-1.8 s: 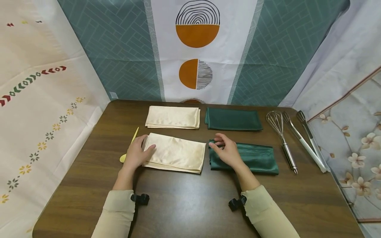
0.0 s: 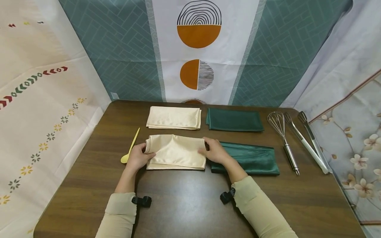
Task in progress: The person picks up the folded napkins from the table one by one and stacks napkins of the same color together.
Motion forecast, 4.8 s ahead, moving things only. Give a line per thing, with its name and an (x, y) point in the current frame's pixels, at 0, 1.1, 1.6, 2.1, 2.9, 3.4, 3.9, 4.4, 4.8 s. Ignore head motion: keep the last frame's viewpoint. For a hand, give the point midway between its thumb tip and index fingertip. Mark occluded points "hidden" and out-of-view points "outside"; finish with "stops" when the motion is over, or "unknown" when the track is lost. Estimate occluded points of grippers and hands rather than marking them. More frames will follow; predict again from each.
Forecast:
cream satin folded napkin: (176, 152) (175, 148) (176, 139) (176, 132) (176, 121) (174, 115) stops
left hand: (152, 152) (150, 151) (150, 141) (150, 134) (149, 121) (149, 113) (149, 110) (150, 112) (147, 114)
right hand: (196, 148) (196, 149) (200, 142) (200, 131) (198, 120) (196, 114) (194, 112) (195, 114) (196, 116)

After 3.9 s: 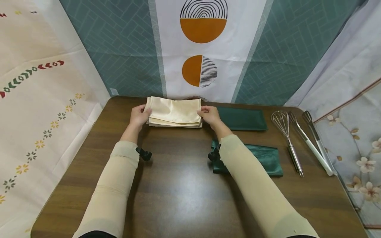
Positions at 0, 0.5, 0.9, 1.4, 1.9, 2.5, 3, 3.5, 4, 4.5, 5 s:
left hand: (149, 107) (150, 109) (147, 111) (153, 109) (168, 119) (177, 130) (186, 135) (200, 139) (211, 140) (219, 147) (219, 154)
right hand: (196, 110) (197, 112) (198, 114) (203, 115) (210, 122) (218, 129) (225, 133) (241, 136) (264, 140) (265, 149) (265, 155)

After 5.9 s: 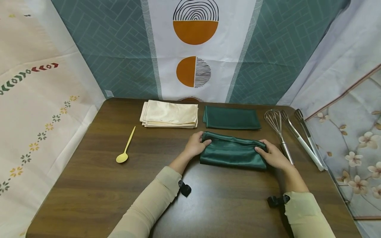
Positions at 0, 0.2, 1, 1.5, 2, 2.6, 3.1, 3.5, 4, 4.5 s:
dark green satin folded napkin: (233, 151) (234, 150) (233, 148) (234, 143) (233, 135) (232, 128) (233, 121) (234, 119) stops
left hand: (207, 137) (207, 142) (203, 147) (206, 136) (206, 129) (206, 120) (207, 114) (209, 111) (209, 108) (208, 111)
right hand: (255, 146) (255, 145) (254, 151) (255, 145) (254, 136) (253, 126) (255, 119) (256, 116) (255, 112) (254, 114)

